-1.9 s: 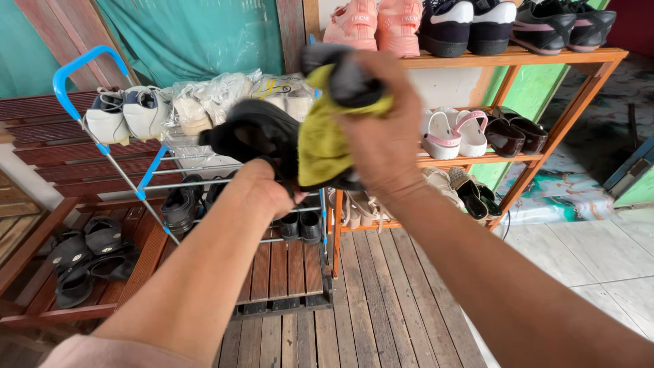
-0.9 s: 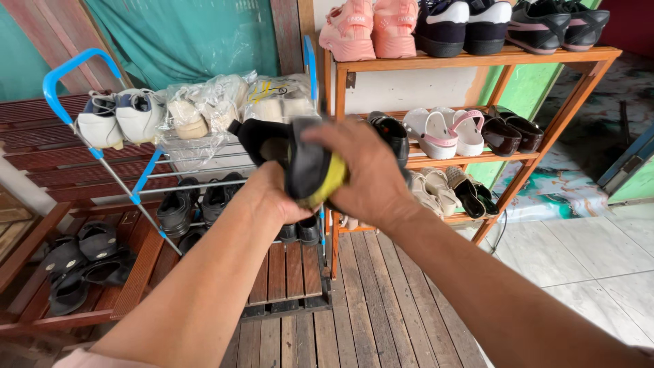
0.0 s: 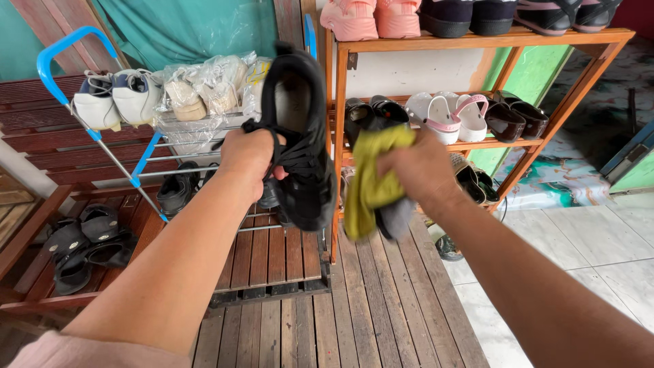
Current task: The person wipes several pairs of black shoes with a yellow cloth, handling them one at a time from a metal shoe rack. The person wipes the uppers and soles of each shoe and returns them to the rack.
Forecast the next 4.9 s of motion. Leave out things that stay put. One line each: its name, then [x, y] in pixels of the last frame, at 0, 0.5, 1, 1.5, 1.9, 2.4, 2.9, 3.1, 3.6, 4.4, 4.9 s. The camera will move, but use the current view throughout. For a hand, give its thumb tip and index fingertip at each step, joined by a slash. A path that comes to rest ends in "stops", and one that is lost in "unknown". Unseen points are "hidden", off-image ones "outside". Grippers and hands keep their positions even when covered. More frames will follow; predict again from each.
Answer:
black lace-up sneaker: [299, 143] [339, 137] [328, 111] [317, 123] [333, 199] [331, 191] [310, 201] [328, 194] [318, 121] [350, 193] [338, 210]
yellow and grey cloth: [378, 182] [346, 160] [379, 173] [370, 187] [365, 138] [385, 133] [395, 181] [363, 138] [324, 200] [384, 144] [360, 141]
left hand: [280, 140]/[281, 144] [317, 141]/[333, 123] [362, 148]/[329, 108] [311, 147]/[319, 130] [306, 146]/[331, 127] [313, 145]/[337, 135] [293, 136]/[294, 131] [288, 136]/[287, 132] [345, 150]/[342, 144] [335, 128]/[342, 125] [336, 147]/[345, 135]
right hand: [379, 165]/[381, 149] [335, 177]/[327, 168] [373, 153]/[354, 138] [383, 169]/[349, 147] [362, 149]/[351, 118] [387, 151]/[382, 124] [393, 164]/[398, 157] [365, 150]/[351, 131] [332, 232]/[329, 184] [370, 135]/[375, 131] [364, 149]/[366, 129]

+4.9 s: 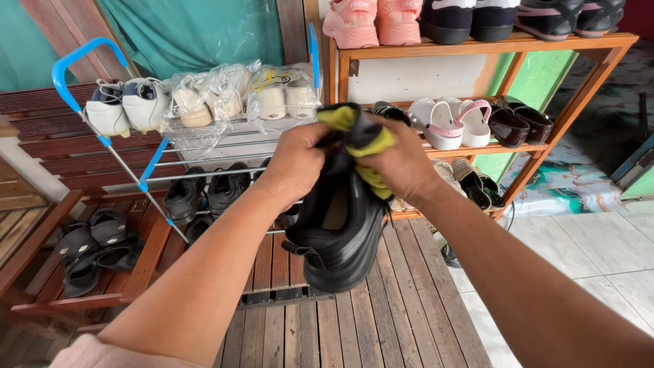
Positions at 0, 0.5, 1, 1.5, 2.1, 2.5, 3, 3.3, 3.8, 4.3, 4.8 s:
black lace-up sneaker: [340, 213] [337, 194] [319, 185] [339, 177] [280, 160] [314, 150] [309, 124] [308, 126] [323, 142] [320, 158] [324, 162]
yellow and grey cloth: [363, 143] [388, 138] [374, 214] [367, 101] [356, 183] [342, 156] [353, 268] [336, 249] [348, 268] [378, 229] [375, 216]
left hand: [338, 150]/[347, 138] [322, 133]/[331, 122] [304, 127]/[299, 120] [302, 161]/[300, 154] [259, 179]/[274, 175] [301, 175]/[304, 176] [298, 149]/[304, 144] [286, 155]/[313, 142] [326, 163]/[343, 158] [313, 177]/[340, 181] [341, 148]/[337, 135]
right hand: [366, 151]/[369, 131] [384, 151]/[394, 140] [342, 190]/[365, 184] [348, 121]/[370, 101] [353, 186]/[362, 164] [343, 182]/[333, 139] [341, 249]/[336, 246] [321, 219]/[350, 186] [326, 224]/[343, 195] [364, 194]/[383, 182] [359, 185]/[379, 173]

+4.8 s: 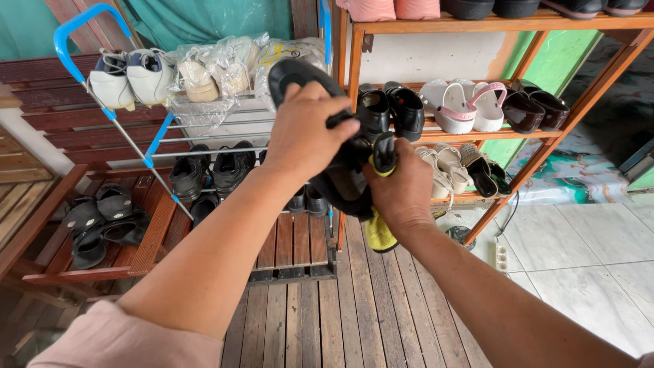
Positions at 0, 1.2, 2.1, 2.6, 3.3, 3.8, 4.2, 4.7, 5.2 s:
black lace-up sneaker: [332, 143] [335, 192] [305, 223] [291, 249] [336, 215] [317, 194] [326, 212] [325, 221] [298, 204]
yellow and grey cloth: [381, 199] [384, 239] [354, 204] [362, 215] [423, 161] [393, 227] [370, 207] [379, 218] [416, 225]
left hand: [350, 129]/[346, 116] [309, 66]/[307, 90] [256, 74]/[273, 95] [307, 199]/[298, 190] [355, 172]/[356, 168] [332, 141]/[320, 129] [328, 158]/[320, 159] [328, 147]/[327, 154] [306, 123]/[299, 127]
right hand: [367, 167]/[387, 156] [367, 198]/[378, 182] [358, 126]/[346, 134] [350, 147]/[344, 156] [449, 101]/[437, 107] [361, 161]/[354, 153] [334, 161]/[338, 157] [338, 170]/[349, 157] [371, 154]/[375, 164]

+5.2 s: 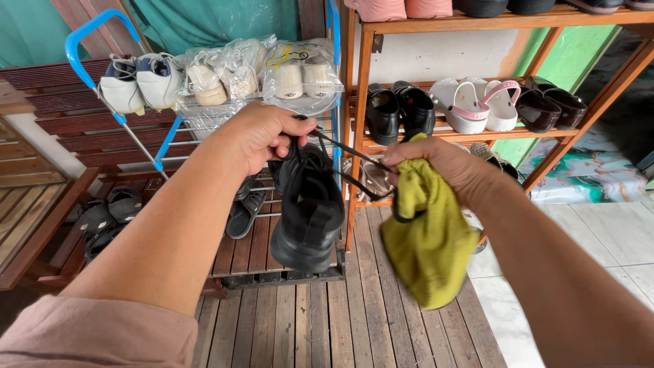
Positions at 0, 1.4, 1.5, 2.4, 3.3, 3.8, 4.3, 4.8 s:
black lace-up sneaker: [307, 206] [318, 195] [312, 194] [343, 202] [355, 200] [364, 193] [333, 191] [337, 163]
yellow and grey cloth: [427, 227] [387, 214] [392, 215] [400, 212] [409, 211] [418, 209] [384, 207] [381, 181]
left hand: [314, 124]/[307, 128] [310, 164]/[301, 157] [304, 156]/[296, 146] [295, 164]/[296, 156] [325, 170]/[325, 155] [314, 173]/[319, 181] [312, 122]/[318, 124] [326, 109]/[330, 104]
right hand: [381, 155]/[385, 165] [358, 157]/[365, 155] [363, 149]/[373, 149] [361, 171]/[366, 163] [372, 166]/[375, 161] [383, 162]/[388, 154] [353, 155]/[363, 149] [359, 131]/[366, 132]

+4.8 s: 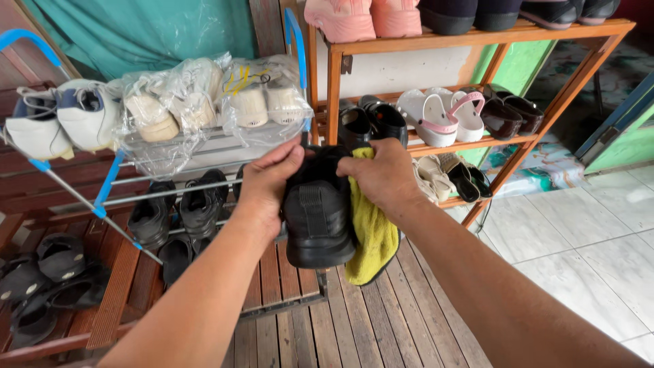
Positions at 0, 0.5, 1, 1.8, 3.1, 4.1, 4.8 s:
black lace-up sneaker: [319, 208] [322, 200] [341, 199] [371, 196] [345, 213] [351, 241] [372, 228]
yellow and grey cloth: [371, 225] [412, 223] [422, 215] [450, 190] [409, 214] [398, 219] [412, 230]
left hand: [301, 149]/[304, 139] [308, 149]/[304, 131] [334, 144]/[328, 124] [353, 137]/[352, 115] [352, 132]/[353, 129] [356, 160]/[353, 152] [365, 145]/[362, 143]
right hand: [342, 171]/[348, 170] [380, 182]/[377, 178] [387, 174]/[378, 171] [424, 95]/[410, 119] [378, 144]/[368, 149] [364, 152]/[356, 162] [362, 198]/[370, 187]

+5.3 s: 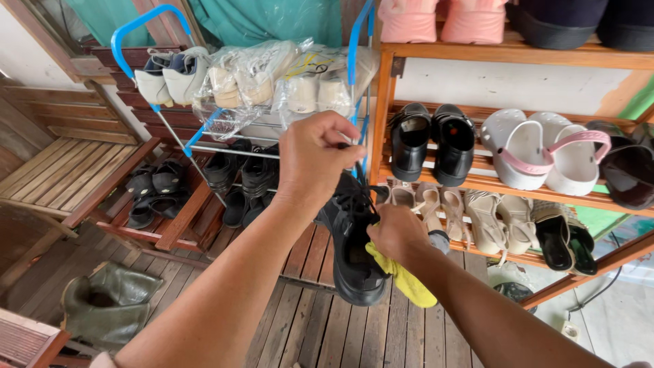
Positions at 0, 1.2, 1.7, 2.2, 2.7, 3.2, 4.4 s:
black lace-up sneaker: [353, 240] [331, 221] [342, 194] [346, 189] [344, 195] [343, 177] [343, 177]
yellow and grey cloth: [409, 271] [358, 293] [355, 245] [342, 225] [353, 236] [322, 238] [179, 226]
black lace-up sneaker: [298, 165] [298, 165] [306, 172] [315, 183] stops
left hand: [359, 154]/[350, 142] [312, 220]/[309, 213] [301, 209]/[306, 184] [310, 197]/[316, 185] [312, 211]/[313, 191] [271, 222]/[272, 219] [171, 209]/[169, 191]
right hand: [370, 227]/[379, 219] [344, 248]/[360, 254] [352, 207]/[366, 212] [349, 192]/[369, 192] [351, 201]/[366, 210] [324, 204]/[343, 205] [200, 204]/[190, 210]

